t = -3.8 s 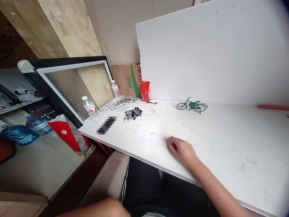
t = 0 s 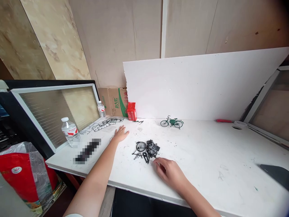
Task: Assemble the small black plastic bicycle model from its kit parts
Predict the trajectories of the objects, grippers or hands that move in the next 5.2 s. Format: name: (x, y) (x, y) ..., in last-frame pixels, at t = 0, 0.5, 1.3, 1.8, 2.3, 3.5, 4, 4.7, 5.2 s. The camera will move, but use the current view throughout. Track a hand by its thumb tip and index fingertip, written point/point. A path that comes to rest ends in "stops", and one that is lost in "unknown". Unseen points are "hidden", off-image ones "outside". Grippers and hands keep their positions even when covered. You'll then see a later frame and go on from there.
left hand: (129, 131)/(126, 127) (134, 134)/(135, 134) (147, 146)/(146, 144) (148, 147)/(148, 143) (138, 150)/(140, 144) (145, 155)/(143, 147) (143, 155)/(144, 148) (144, 155)/(142, 148) (136, 148)/(136, 141)
right hand: (158, 164)/(154, 166) (158, 164)/(153, 165) (158, 166)/(153, 167) (157, 167)/(154, 170) (156, 166)/(153, 168) (154, 165)/(155, 168) (154, 165)/(156, 168) (166, 154)/(163, 157) (175, 152)/(171, 149)

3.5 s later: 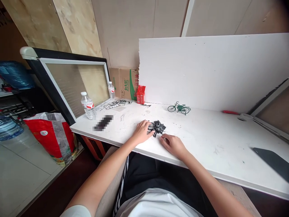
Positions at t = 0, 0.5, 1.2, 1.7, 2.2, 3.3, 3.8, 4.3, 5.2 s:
black model bicycle frame: hidden hidden hidden (145, 121) (138, 123) (136, 125) stops
left hand: (154, 131)/(153, 125) (152, 131)/(153, 126) (153, 131)/(152, 125) (146, 125)/(146, 120) (139, 125)/(138, 122) (156, 139)/(159, 131) (156, 139)/(159, 129) stops
right hand: (161, 138)/(162, 141) (161, 139)/(162, 141) (173, 131)/(170, 134) (180, 132)/(176, 130) (171, 131)/(169, 134) (168, 136)/(165, 134) (164, 139)/(162, 133) (166, 137)/(164, 134) (166, 137)/(164, 135)

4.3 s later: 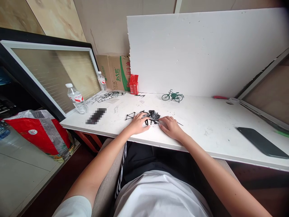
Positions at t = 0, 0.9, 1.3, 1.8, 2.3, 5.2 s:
left hand: (150, 126)/(151, 119) (150, 126)/(152, 117) (149, 125)/(150, 120) (151, 118)/(153, 116) (153, 114)/(151, 114) unknown

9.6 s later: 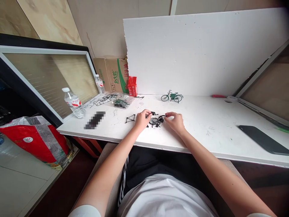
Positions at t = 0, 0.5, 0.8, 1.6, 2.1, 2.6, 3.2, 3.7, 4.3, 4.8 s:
left hand: (151, 115)/(152, 114) (149, 117)/(152, 115) (155, 120)/(155, 115) (157, 119)/(157, 119) (151, 117)/(154, 113) (152, 117)/(152, 114) (152, 117)/(151, 115) (152, 116)/(151, 114) (151, 116)/(151, 112) (149, 115)/(150, 112)

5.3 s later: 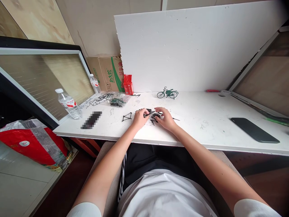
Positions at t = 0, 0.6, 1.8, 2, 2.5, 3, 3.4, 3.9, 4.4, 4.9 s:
black spoked model wheel: (154, 114) (153, 115) (156, 111) (155, 111) (156, 117) (163, 116) (162, 116) (162, 116) hidden hidden
small black model chain loop: hidden hidden (139, 109) (137, 109) (133, 108) (130, 110) (128, 112) (125, 113) stops
left hand: (149, 115)/(148, 115) (146, 117)/(148, 116) (145, 111)/(142, 107) (143, 111)/(140, 108) (138, 108)/(138, 110) unknown
right hand: (157, 116)/(155, 110) (155, 118)/(154, 117) (160, 111)/(163, 104) (159, 111)/(165, 103) (158, 112)/(160, 107) (165, 111)/(166, 108) (162, 114)/(162, 109) (161, 113)/(161, 110) (162, 113)/(160, 111) (155, 114)/(152, 108)

